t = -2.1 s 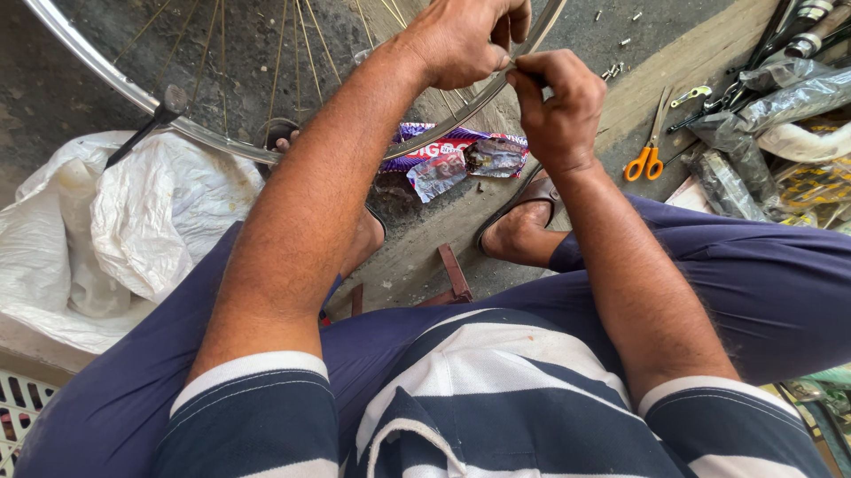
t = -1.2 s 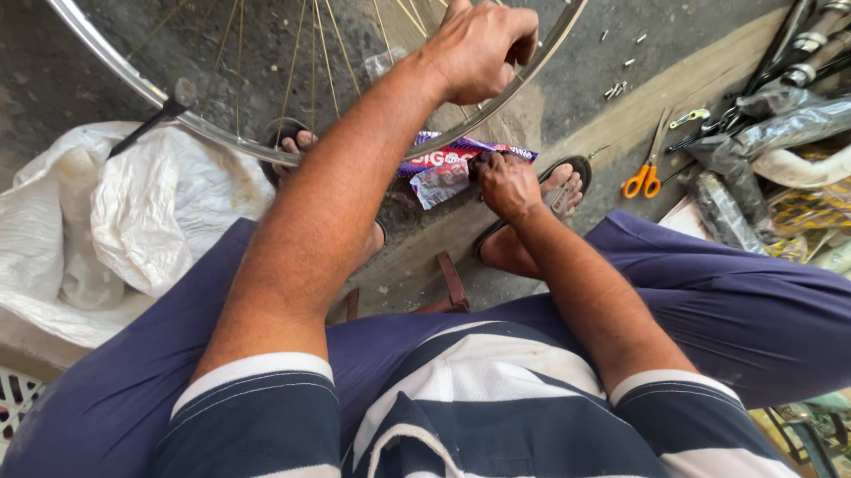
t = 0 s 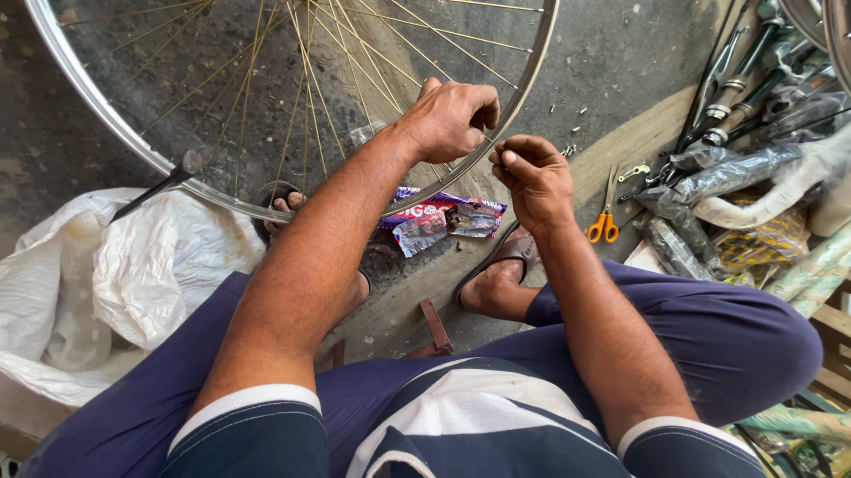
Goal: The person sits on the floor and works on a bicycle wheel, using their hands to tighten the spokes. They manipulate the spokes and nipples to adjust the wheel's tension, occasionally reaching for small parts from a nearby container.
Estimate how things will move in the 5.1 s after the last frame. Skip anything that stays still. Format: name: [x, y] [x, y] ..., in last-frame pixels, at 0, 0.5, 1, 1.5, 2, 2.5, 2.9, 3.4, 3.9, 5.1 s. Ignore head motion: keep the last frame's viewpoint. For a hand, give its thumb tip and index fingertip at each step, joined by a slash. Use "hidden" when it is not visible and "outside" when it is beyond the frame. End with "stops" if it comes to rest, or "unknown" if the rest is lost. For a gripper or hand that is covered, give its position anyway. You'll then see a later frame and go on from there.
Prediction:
spoked bicycle wheel: [295, 66] [295, 68] [297, 69] [296, 69] [295, 68] [297, 70] [297, 70] [298, 71] [296, 69] outside
left hand: [474, 134]/[485, 129] [476, 135]/[484, 129] [474, 136]/[486, 131] [474, 136]/[484, 129] [475, 136]/[485, 129] [479, 134]/[487, 124] [484, 135]/[490, 123] [481, 136]/[491, 121] [482, 134]/[492, 121] [422, 149]/[383, 127]
right hand: [509, 153]/[512, 141] [501, 150]/[504, 140] [500, 150]/[503, 140] [497, 150]/[494, 143] [506, 132]/[490, 153] [497, 137]/[493, 148] [508, 131]/[499, 152] [501, 129]/[503, 153] [506, 126]/[496, 157] [534, 156]/[521, 147]

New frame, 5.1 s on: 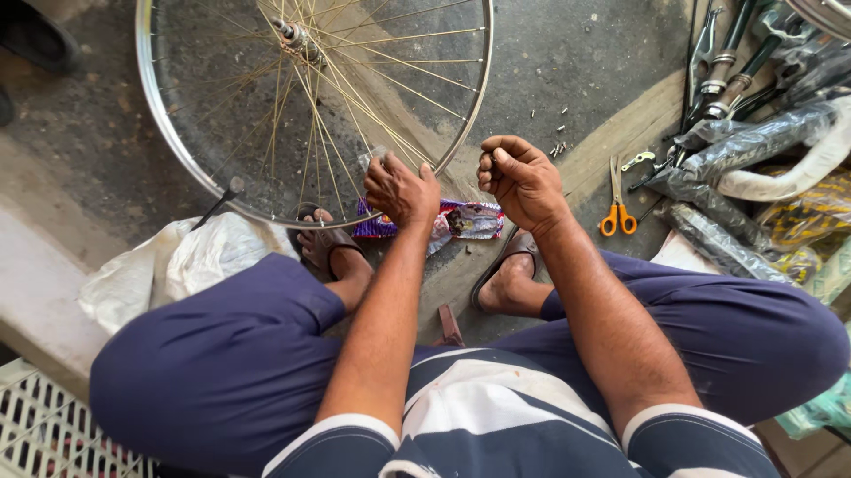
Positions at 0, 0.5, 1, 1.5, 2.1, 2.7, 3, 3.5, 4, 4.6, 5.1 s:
spoked bicycle wheel: [308, 66] [296, 99] [296, 152] [309, 146] [305, 127] [311, 147] [313, 148] [311, 144] [312, 131] [312, 121] [308, 122]
left hand: [423, 167]/[388, 154] [410, 169]/[402, 168] [433, 162]/[419, 157] [440, 157]/[428, 154] [433, 146]/[427, 147] [438, 150]/[429, 149] [441, 151]/[430, 145] [441, 151]/[430, 143] [442, 147]/[430, 145] [442, 142]/[436, 143] [442, 142]/[438, 141]
right hand: [501, 152]/[489, 146] [484, 193]/[477, 187] [488, 221]/[482, 214] [470, 225]/[469, 220] [466, 192]/[460, 188] [490, 220]/[490, 214] [475, 230]/[476, 223] [468, 221]/[466, 215] [467, 191]/[461, 187] [466, 173]/[465, 167] [454, 165]/[456, 158]

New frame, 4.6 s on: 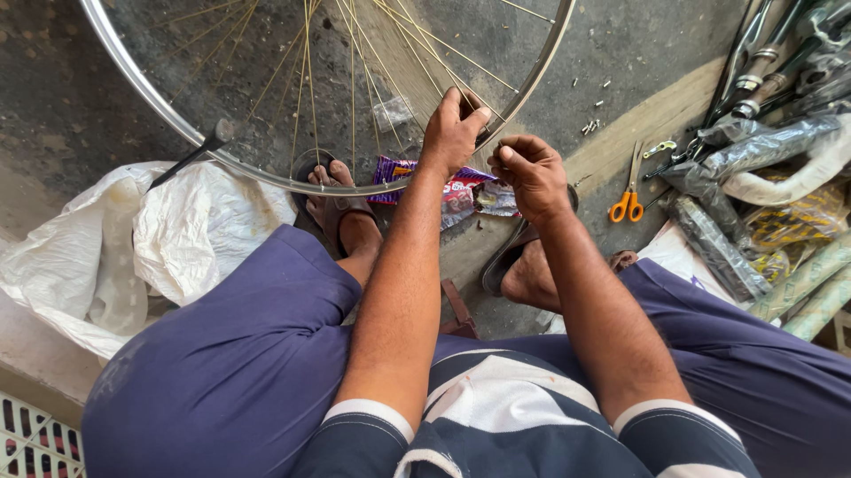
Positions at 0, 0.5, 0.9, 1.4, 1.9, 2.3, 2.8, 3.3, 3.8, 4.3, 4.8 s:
left hand: [485, 109]/[476, 107] [486, 109]/[480, 107] [488, 109]/[482, 106] [489, 110]/[483, 107] [491, 107]/[486, 104] [490, 101]/[487, 102] [482, 91]/[484, 101] [483, 92]/[485, 104] [483, 95]/[484, 106] [488, 105]/[483, 108] [486, 106]/[482, 106]
right hand: [507, 150]/[506, 142] [496, 139]/[497, 130] [494, 138]/[496, 130] [494, 133]/[489, 134] [507, 119]/[492, 137] [497, 121]/[492, 142] [497, 119]/[493, 134] [507, 117]/[487, 135] [489, 128]/[494, 130] [487, 132]/[494, 131] [493, 134]/[495, 131]

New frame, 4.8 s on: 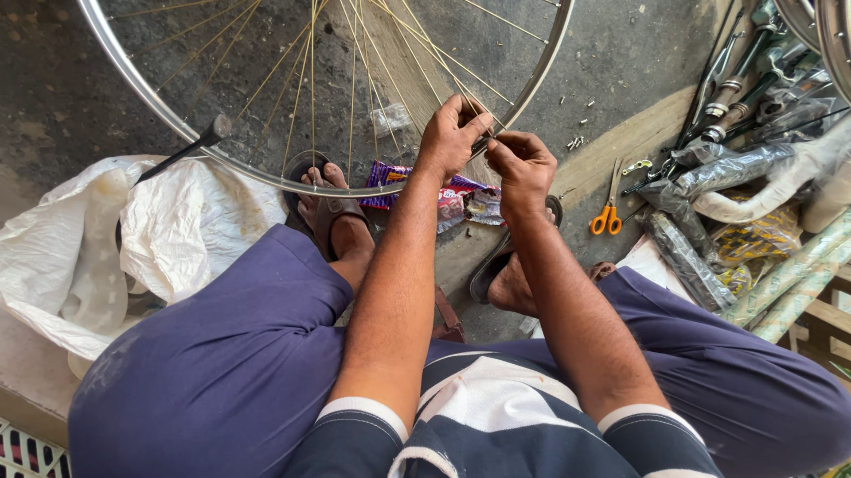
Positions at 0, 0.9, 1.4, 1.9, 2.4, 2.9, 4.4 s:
spoked bicycle wheel: [326, 56] [326, 64] [327, 64] [327, 63] [328, 68] [327, 104] [327, 58]
left hand: [490, 115]/[485, 114] [485, 116]/[468, 116] [484, 117]/[468, 118] [481, 117]/[468, 119] [484, 125]/[471, 119] [484, 134]/[472, 118] [476, 117]/[452, 108]
right hand: [496, 141]/[498, 139] [487, 148]/[491, 140] [488, 149]/[493, 142] [489, 150]/[492, 143] [488, 148]/[492, 139] [493, 151]/[496, 144] [476, 216]/[474, 215]

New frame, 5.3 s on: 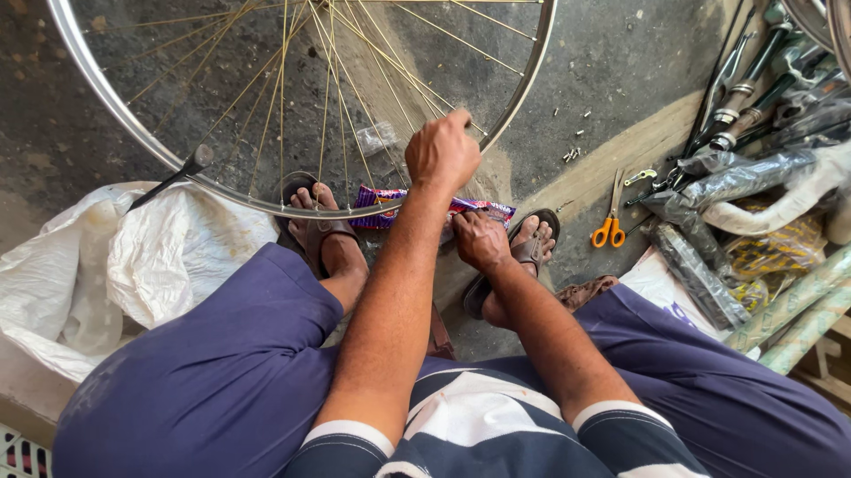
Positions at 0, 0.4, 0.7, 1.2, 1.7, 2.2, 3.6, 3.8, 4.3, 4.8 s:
spoked bicycle wheel: [303, 64] [301, 69] [306, 70] [305, 68] [303, 69] [305, 71] [305, 73] [305, 69] [304, 69] [286, 114]
left hand: [458, 135]/[462, 126] [489, 123]/[488, 121] [495, 123]/[494, 115] [492, 122]/[492, 116] [490, 123]/[493, 118] [495, 121]/[497, 118] [499, 121]/[496, 117] [498, 122]/[494, 116] [491, 119]/[499, 117] [476, 115]/[460, 105]
right hand: [461, 232]/[461, 227] [517, 158]/[519, 150] [513, 136]/[514, 127] [512, 138]/[512, 130] [511, 138]/[506, 137] [517, 123]/[510, 141] [518, 120]/[508, 145] [542, 124]/[512, 147] [508, 135]/[507, 139] [501, 136]/[490, 139]

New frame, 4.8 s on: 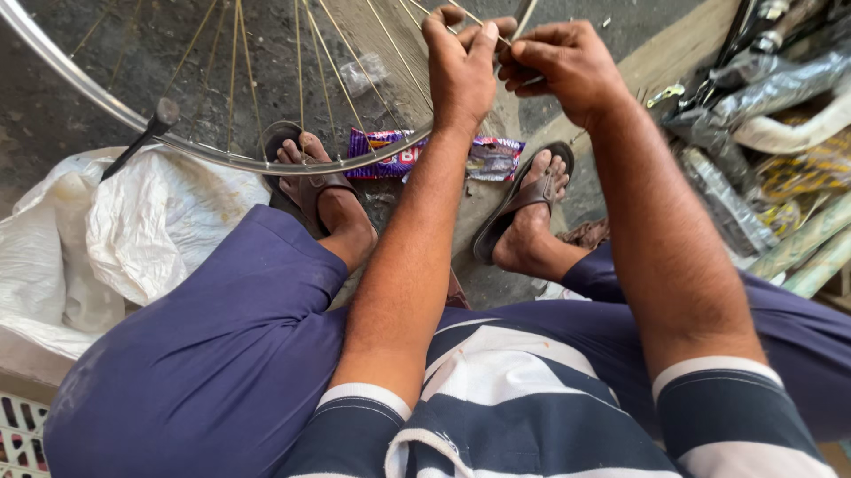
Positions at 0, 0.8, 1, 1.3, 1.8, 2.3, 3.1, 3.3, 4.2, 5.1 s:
spoked bicycle wheel: [266, 46] [279, 55] [275, 52] [275, 51] [272, 55] [273, 57] [276, 50] [277, 39] [260, 1] [280, 62]
left hand: [487, 22]/[467, 11] [507, 16]/[498, 31] [507, 14]/[497, 36] [504, 15]/[489, 24] [502, 15]/[487, 31] [496, 17]/[481, 26] [484, 23]/[458, 25] [484, 22]/[455, 25] [490, 26]/[468, 23] [491, 31]/[472, 27]
right hand: [519, 44]/[506, 50] [516, 38]/[523, 41] [524, 25]/[522, 34] [518, 34]/[529, 30] [519, 36]/[512, 39] [497, 136]/[499, 131] [478, 162]/[479, 157] [463, 165]/[466, 171] [539, 104]/[536, 92] [476, 183]/[484, 174]

